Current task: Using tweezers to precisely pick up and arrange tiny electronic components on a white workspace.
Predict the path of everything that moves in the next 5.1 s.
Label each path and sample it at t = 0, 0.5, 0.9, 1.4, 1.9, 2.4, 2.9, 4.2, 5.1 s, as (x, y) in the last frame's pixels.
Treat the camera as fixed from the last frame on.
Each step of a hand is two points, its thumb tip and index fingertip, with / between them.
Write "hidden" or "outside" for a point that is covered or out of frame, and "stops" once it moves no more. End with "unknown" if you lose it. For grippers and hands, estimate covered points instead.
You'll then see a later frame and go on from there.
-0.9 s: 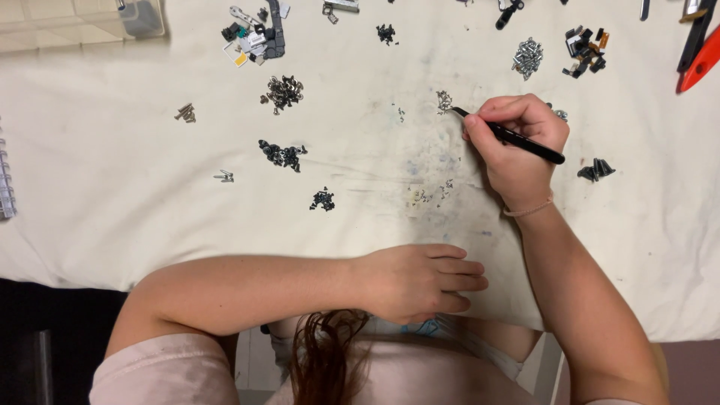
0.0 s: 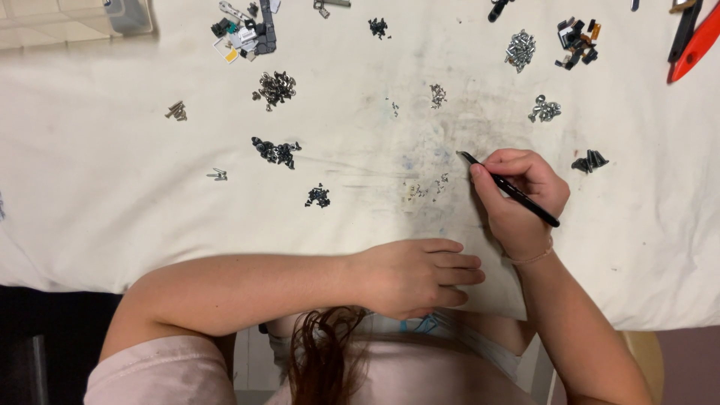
black curved-tip tweezers: (510, 189) (511, 229) (525, 143) (500, 136) (509, 136) (528, 143) (508, 137) (510, 207) (504, 208)
right hand: (473, 165)/(492, 172) (494, 205)/(512, 216) (492, 120)/(509, 130) (464, 111)/(481, 119) (478, 109)/(495, 118) (502, 114)/(513, 116) (467, 120)/(491, 117) (472, 187)/(486, 196) (466, 185)/(484, 191)

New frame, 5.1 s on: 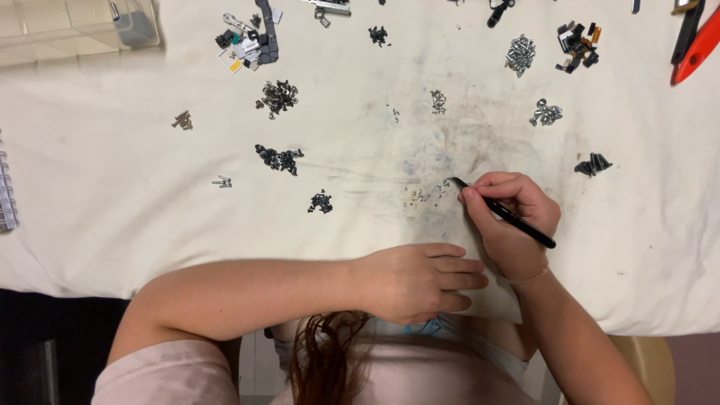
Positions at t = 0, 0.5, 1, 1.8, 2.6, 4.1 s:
black curved-tip tweezers: (504, 213) (503, 215) (506, 214) (520, 171) (508, 218) (542, 205)
left hand: (431, 314)/(467, 305) (433, 315)/(467, 305) (433, 314)/(466, 305) (427, 319)/(460, 308) (431, 313)/(464, 303) (450, 325)/(467, 300)
right hand: (465, 190)/(483, 196) (468, 189)/(486, 198) (465, 185)/(486, 196) (485, 147)/(503, 155) (469, 192)/(487, 201) (517, 201)/(530, 202)

